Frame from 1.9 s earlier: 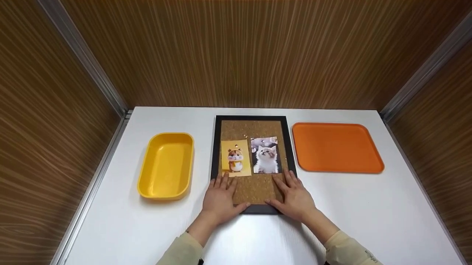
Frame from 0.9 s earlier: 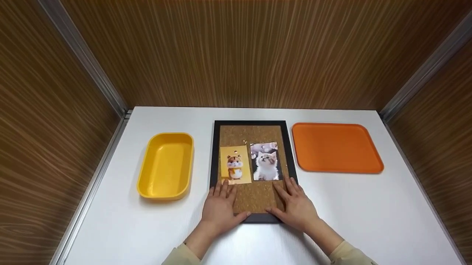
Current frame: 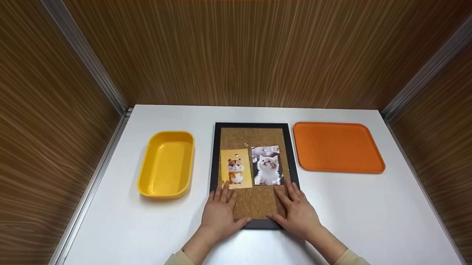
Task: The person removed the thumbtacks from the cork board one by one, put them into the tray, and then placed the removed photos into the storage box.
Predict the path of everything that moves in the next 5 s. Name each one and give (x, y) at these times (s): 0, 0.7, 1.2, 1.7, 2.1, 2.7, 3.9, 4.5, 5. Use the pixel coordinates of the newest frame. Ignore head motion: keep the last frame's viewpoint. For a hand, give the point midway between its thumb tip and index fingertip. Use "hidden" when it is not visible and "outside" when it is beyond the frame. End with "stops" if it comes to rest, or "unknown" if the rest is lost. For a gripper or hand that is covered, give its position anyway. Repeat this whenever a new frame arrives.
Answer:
left hand: (247, 201) (247, 202) (246, 202) (245, 204) (254, 192) (268, 175) (274, 176) stops

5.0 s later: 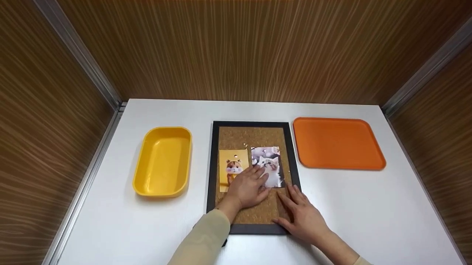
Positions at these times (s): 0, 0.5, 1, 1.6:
right hand: (280, 203) (290, 185) (295, 156) (280, 138)

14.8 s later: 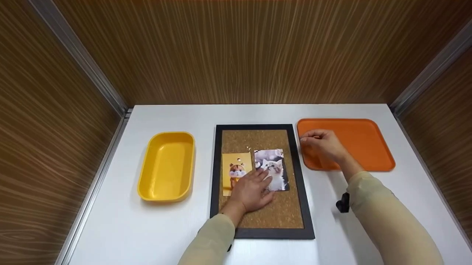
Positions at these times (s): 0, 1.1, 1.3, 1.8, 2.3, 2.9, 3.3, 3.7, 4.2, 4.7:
metal thumbtack: (301, 139) (320, 144) (321, 145) (320, 148) (319, 150) (317, 152) stops
right hand: (306, 137) (325, 141) (326, 142) (324, 145) (323, 146) stops

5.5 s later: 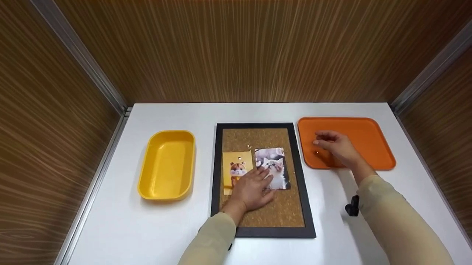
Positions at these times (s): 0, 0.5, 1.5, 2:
right hand: (319, 136) (305, 134) (285, 142) (282, 146)

